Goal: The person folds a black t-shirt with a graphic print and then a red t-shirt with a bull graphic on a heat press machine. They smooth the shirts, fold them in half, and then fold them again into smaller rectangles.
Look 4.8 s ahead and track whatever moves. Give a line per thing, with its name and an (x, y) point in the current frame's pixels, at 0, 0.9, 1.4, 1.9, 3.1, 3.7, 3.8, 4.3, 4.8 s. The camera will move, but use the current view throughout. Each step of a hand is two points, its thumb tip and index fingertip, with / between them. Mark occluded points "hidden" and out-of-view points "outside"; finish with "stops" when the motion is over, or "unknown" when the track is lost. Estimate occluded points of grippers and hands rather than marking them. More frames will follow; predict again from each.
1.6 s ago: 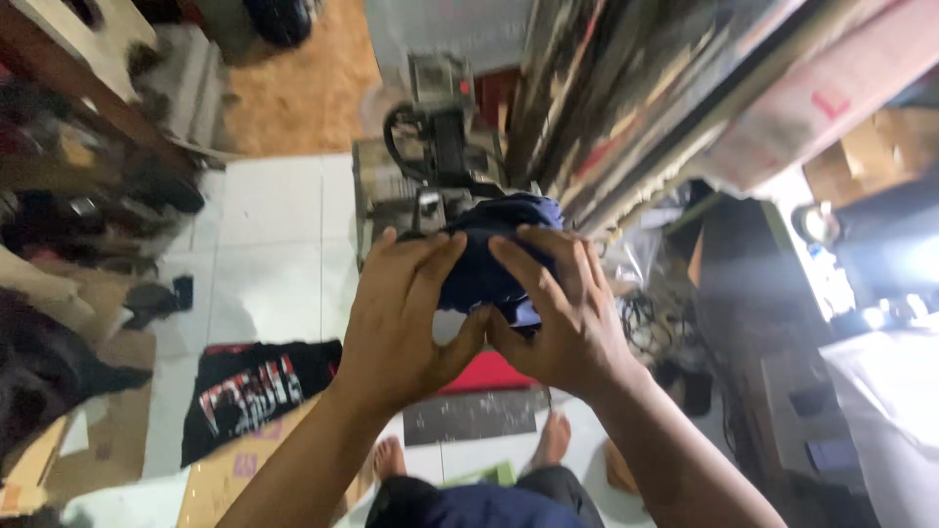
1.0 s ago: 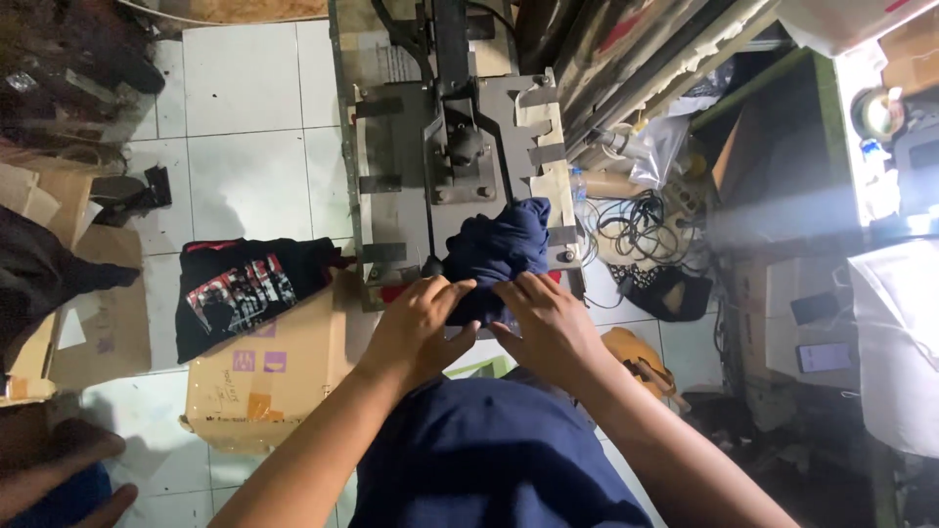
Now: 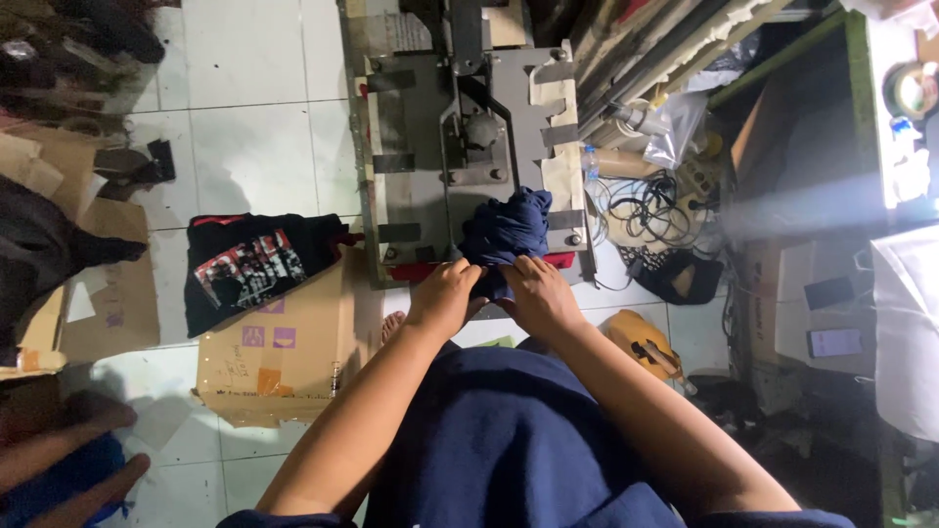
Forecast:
navy blue cloth: (505, 238) (503, 237) (504, 237) (502, 237) (504, 238) (513, 233) (514, 225) (535, 65) outside
heat press upper plate with lever handle: (472, 161) (475, 160) (473, 161) (473, 161) (475, 162) (478, 160) (479, 158) (473, 161) (472, 127)
left hand: (486, 301)/(475, 282) (485, 299)/(474, 282) (486, 301)/(474, 281) (484, 302)/(475, 280) (486, 300)/(476, 279) (488, 307)/(486, 267) (489, 296)/(485, 253) outside outside
right hand: (503, 307)/(505, 273) (498, 305)/(503, 272) (507, 303)/(509, 275) (511, 304)/(509, 274) (507, 304)/(506, 274) (523, 298)/(518, 258) (530, 293)/(527, 242) (608, 5)/outside outside

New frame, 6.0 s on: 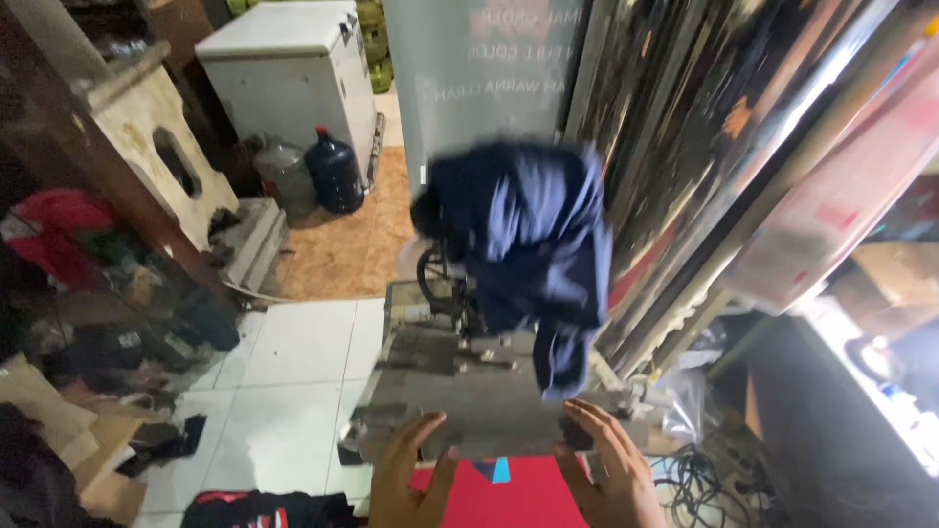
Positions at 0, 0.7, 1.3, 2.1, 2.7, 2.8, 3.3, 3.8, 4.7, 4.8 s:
red t-shirt with bull graphic: (502, 493) (502, 493) (502, 493) (488, 515) outside stops
left hand: (451, 447)/(444, 413) outside/(465, 522) outside/(405, 513) outside outside outside outside outside outside outside
right hand: (561, 446)/(567, 406) outside/(550, 513) (570, 519)/(578, 491) outside outside outside outside outside stops

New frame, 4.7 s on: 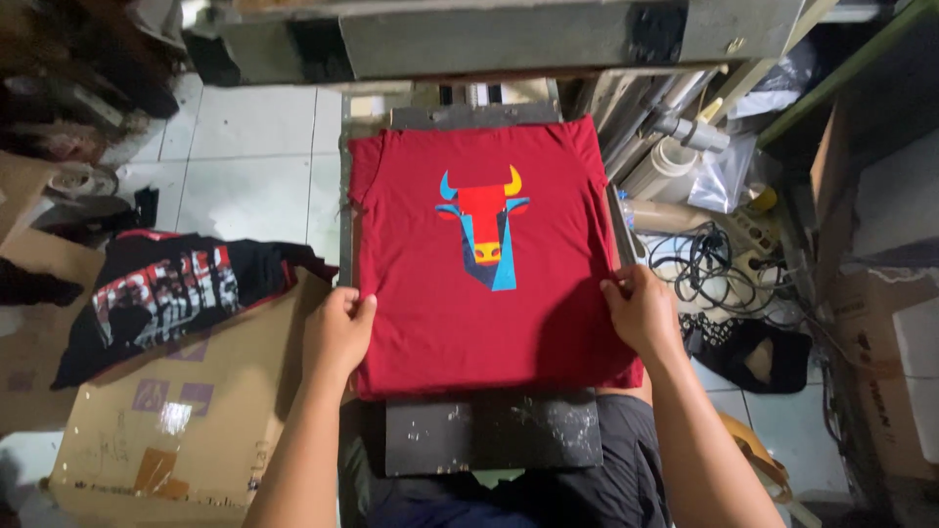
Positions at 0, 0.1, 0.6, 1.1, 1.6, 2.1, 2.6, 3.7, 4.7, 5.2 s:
red t-shirt with bull graphic: (484, 258) (486, 258) (485, 257) (485, 261) (484, 255) (492, 272) (487, 288) stops
left hand: (375, 299)/(359, 299) (365, 296)/(356, 296) (367, 286)/(356, 289) (378, 320)/(355, 314) (381, 311)/(373, 313) (355, 320)/(352, 338) (367, 345)/(349, 321) (495, 326)/(491, 325) (482, 317)/(483, 307) (487, 316)/(487, 311)
right hand: (604, 283)/(620, 278) (615, 282)/(627, 280) (607, 273)/(616, 275) (604, 305)/(618, 290) (607, 285)/(604, 283) (628, 291)/(645, 291) (628, 319)/(639, 297) (520, 325)/(527, 319) (521, 317)/(524, 308) (516, 319)/(517, 311)

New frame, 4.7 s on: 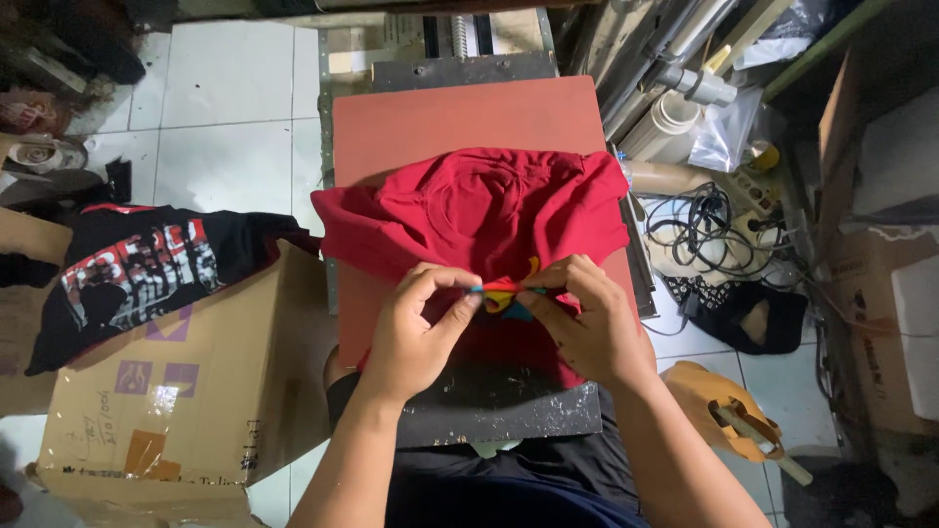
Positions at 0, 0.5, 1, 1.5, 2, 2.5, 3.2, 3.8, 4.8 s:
left hand: (479, 295)/(480, 284) (484, 293)/(485, 289) (490, 286)/(484, 281) (478, 273)/(472, 269) (469, 277)/(469, 267) (468, 292)/(470, 283) (487, 287)/(484, 278) stops
right hand: (521, 293)/(524, 285) (516, 296)/(517, 287) (536, 280)/(540, 272) (537, 267)/(538, 257) (535, 262)/(536, 249) (540, 286)/(535, 270) (522, 293)/(520, 275) (518, 285)/(514, 271) (511, 290)/(515, 261)

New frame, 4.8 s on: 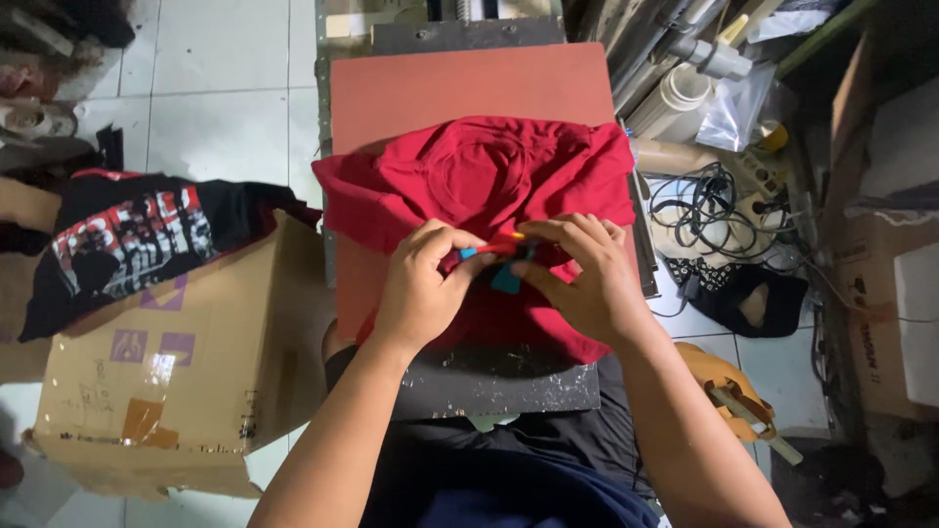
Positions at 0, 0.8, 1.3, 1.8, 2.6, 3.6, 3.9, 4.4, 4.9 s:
left hand: (492, 256)/(483, 248) (478, 251)/(478, 246) (474, 247)/(475, 243) (481, 252)/(479, 248) (475, 283)/(470, 282) (475, 263)/(467, 262) (478, 259)/(470, 257) (485, 295)/(480, 291) (477, 269)/(468, 266)
right hand: (515, 264)/(520, 234) (525, 256)/(524, 243) (530, 249)/(528, 237) (525, 255)/(528, 243) (522, 289)/(529, 283) (524, 269)/(525, 258) (527, 263)/(526, 253) (504, 313)/(508, 286) (498, 235)/(505, 212)

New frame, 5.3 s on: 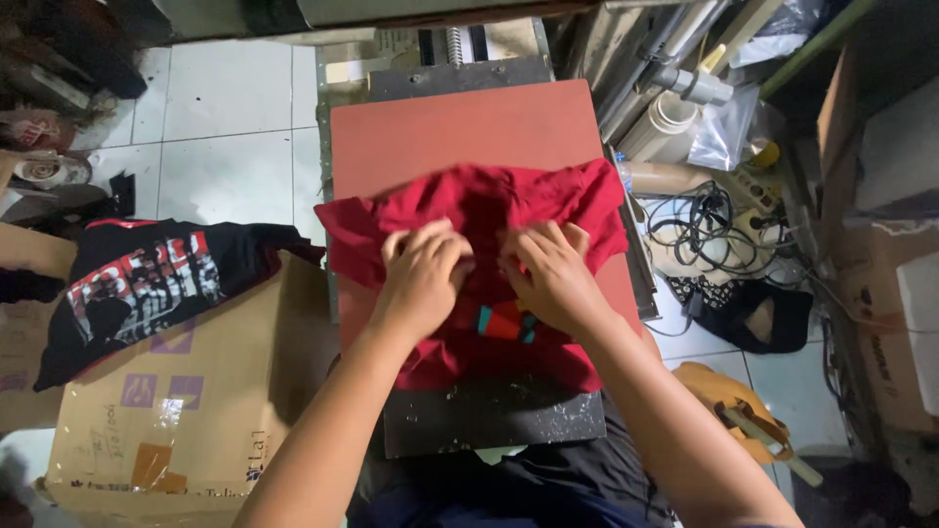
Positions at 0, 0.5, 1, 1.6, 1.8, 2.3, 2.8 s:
red t-shirt with bull graphic: (481, 276) (486, 287) (486, 297) (481, 268) (484, 267) (486, 277) (489, 276)
left hand: (466, 269)/(465, 256) (434, 302)/(445, 304) (399, 296)/(403, 275) (423, 315)/(397, 291) (447, 298)/(433, 294) (385, 281)/(383, 278) (385, 260)/(380, 275)
right hand: (504, 269)/(513, 256) (542, 301)/(543, 284) (574, 267)/(585, 250) (554, 312)/(574, 293) (548, 294)/(560, 277) (645, 260)/(650, 265) (607, 249)/(597, 260)

